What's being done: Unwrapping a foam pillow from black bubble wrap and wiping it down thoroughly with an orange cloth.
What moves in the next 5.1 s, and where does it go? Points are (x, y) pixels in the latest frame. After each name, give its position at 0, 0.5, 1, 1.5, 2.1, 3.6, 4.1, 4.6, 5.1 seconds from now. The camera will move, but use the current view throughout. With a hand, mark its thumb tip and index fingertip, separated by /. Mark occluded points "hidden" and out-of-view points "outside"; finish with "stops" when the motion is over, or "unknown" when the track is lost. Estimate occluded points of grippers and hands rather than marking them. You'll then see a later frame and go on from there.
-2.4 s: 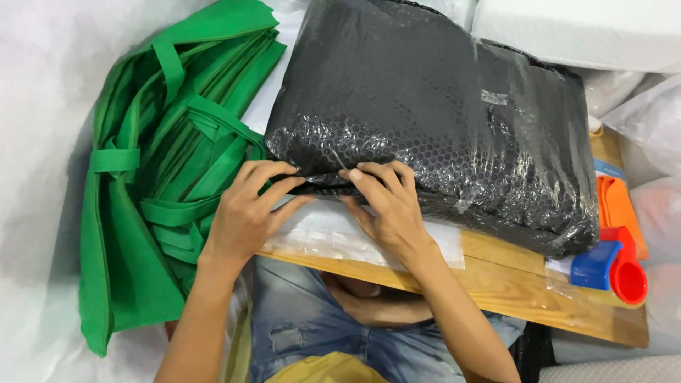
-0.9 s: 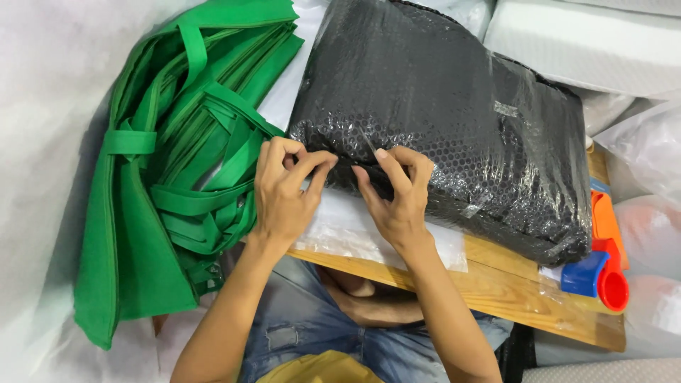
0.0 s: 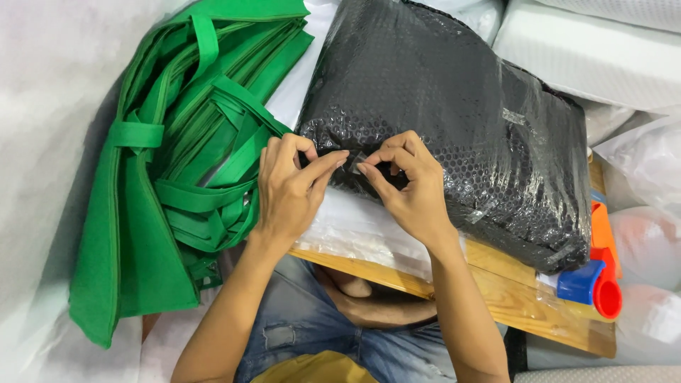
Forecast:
black bubble-wrapped package: (447, 133) (445, 132) (444, 131) (447, 130) (452, 128) (491, 145) (636, 80) (501, 166) (511, 173)
left hand: (339, 158)/(346, 158) (337, 157)/(345, 157) (335, 156)/(343, 155) (337, 155)/(344, 153) (341, 154)/(344, 152) (383, 59)/(366, 65) outside (361, 75)/(339, 96) (444, 239)/(445, 166)
right hand: (364, 162)/(367, 162) (359, 164)/(368, 154) (352, 167)/(379, 140) (353, 152)/(385, 138) (363, 132)/(386, 135) (624, 196)/(605, 192) outside (628, 227)/(641, 214) (530, 255)/(581, 204)

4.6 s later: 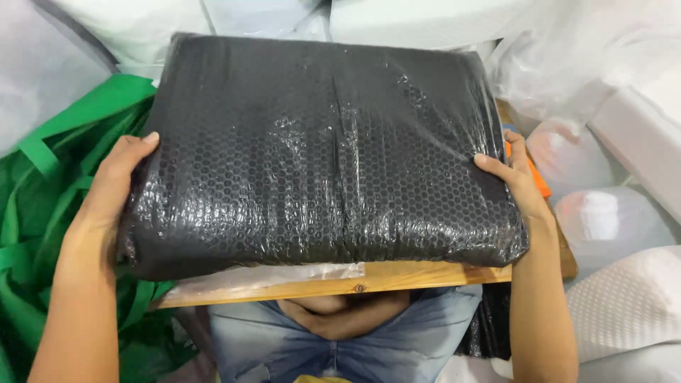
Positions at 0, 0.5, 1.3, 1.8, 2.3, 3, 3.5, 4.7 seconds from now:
black bubble-wrapped package: (325, 154) (318, 160) (314, 157) (318, 168) (314, 169) (317, 173) (313, 171) (320, 159)
left hand: (153, 134)/(141, 159) (276, 241)/(254, 178) (221, 281)/(204, 195) (328, 143)/(325, 98) (250, 122)/(229, 86) (328, 89)/(319, 62) (221, 71)/(199, 52) (337, 182)/(321, 129)
right hand: (479, 156)/(498, 137) (380, 221)/(395, 159) (444, 238)/(452, 184) (333, 155)/(329, 117) (418, 131)/(425, 102) (333, 94)/(334, 66) (435, 86)/(448, 72) (354, 186)/(355, 138)

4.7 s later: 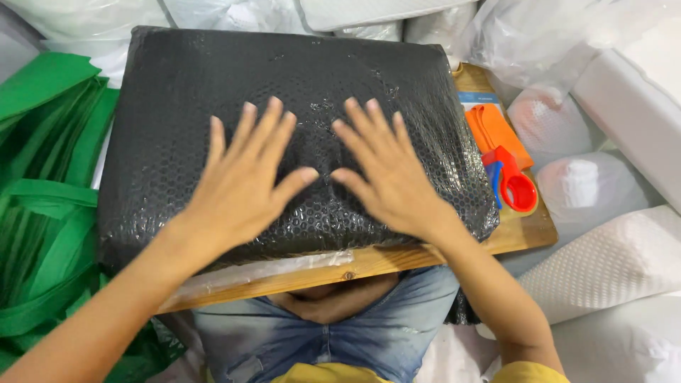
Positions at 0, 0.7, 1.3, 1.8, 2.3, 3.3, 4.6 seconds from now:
black bubble-wrapped package: (296, 147) (292, 144) (318, 149) (488, 214) outside (645, 327) (645, 327)
white contour foam pillow: (638, 101) (638, 101) (638, 101) (638, 101) (638, 101) (638, 101) outside
left hand: (318, 172)/(294, 112) (101, 206)/(86, 172) unknown
right hand: (336, 175)/(334, 121) (477, 190)/(484, 160) (450, 141)/(449, 123) (638, 361)/outside outside outside (620, 155)/outside

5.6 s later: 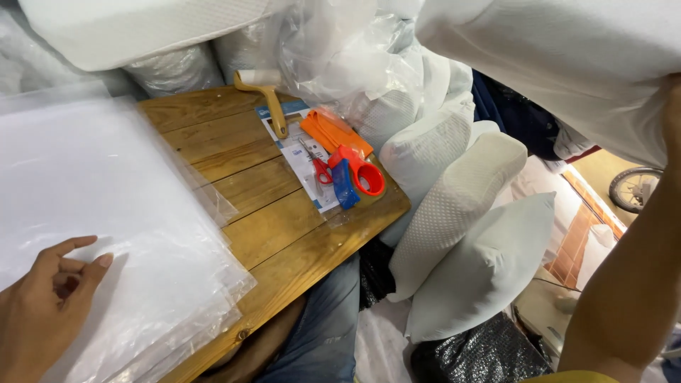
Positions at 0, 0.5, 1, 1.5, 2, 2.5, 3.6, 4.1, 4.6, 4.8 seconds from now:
white contour foam pillow: (374, 114) (230, 131) outside (31, 238) (89, 276) (118, 247) stops
orange cloth: (335, 132) (335, 132) (335, 132) (335, 132) (335, 132) (335, 132) (320, 127) (335, 119) (341, 89) (286, 110)
left hand: (105, 261)/(93, 243) (122, 297)/outside outside outside outside unknown

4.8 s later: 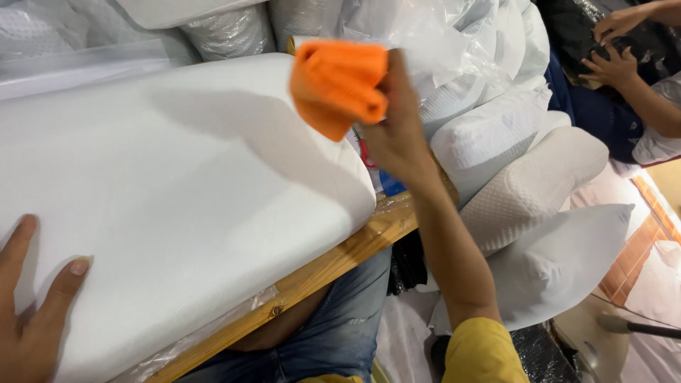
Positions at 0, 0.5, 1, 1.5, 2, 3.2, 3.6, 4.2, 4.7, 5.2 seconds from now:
orange cloth: (338, 85) (207, 198) (285, 121) (188, 194) (178, 151) (100, 82) (248, 57) (319, 102) (391, 189) (239, 172)
left hand: (83, 271)/(33, 222) (85, 271)/(40, 217) (97, 266)/(47, 217) (51, 77)/(50, 73) (75, 83)/(76, 106) (26, 89)/(40, 88) (21, 77)/(39, 107) (180, 127)/(152, 77) (185, 132)/(156, 81) (160, 120)/(156, 84)
right hand: (352, 101)/(358, 78) (258, 217)/(213, 217) (291, 174)/(281, 132) (254, 172)/(204, 172) (206, 189)/(164, 146) (99, 103)/(61, 90) (254, 54)/(244, 54) (317, 108)/(322, 105) (408, 216)/(389, 182) (264, 214)/(245, 183)

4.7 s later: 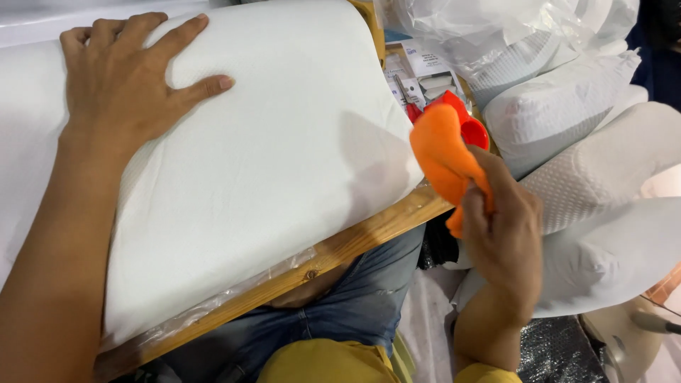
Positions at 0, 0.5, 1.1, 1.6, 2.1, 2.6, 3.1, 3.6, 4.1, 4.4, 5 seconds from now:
white contour foam pillow: (202, 154) (202, 154) (202, 154) (202, 154) (202, 154) (202, 154) (202, 154) (203, 165) (195, 163) (236, 172) (241, 170)
orange cloth: (449, 160) (283, 131) (222, 229) (418, 163) (393, 158) (320, 146) (372, 103) (408, 212) (411, 194) (412, 73) (315, 24)
left hand: (228, 83)/(199, 23) (203, 68)/(198, 26) (209, 69)/(202, 25) (211, 70)/(202, 27) (212, 71)/(202, 32) (133, 26)/(122, 6) (109, 53)/(100, 37) (179, 86)/(111, 31) (145, 57)/(26, 32) (142, 175)/(61, 214) (142, 177)/(56, 237)
right hand: (467, 192)/(450, 151) (307, 178)/(289, 143) (249, 267)/(220, 243) (399, 212)/(408, 178) (372, 199)/(382, 163) (329, 201)/(329, 163) (362, 136)/(360, 113) (424, 223)/(423, 212) (369, 215)/(420, 177) (367, 118)/(410, 79) (321, 54)/(331, 41)

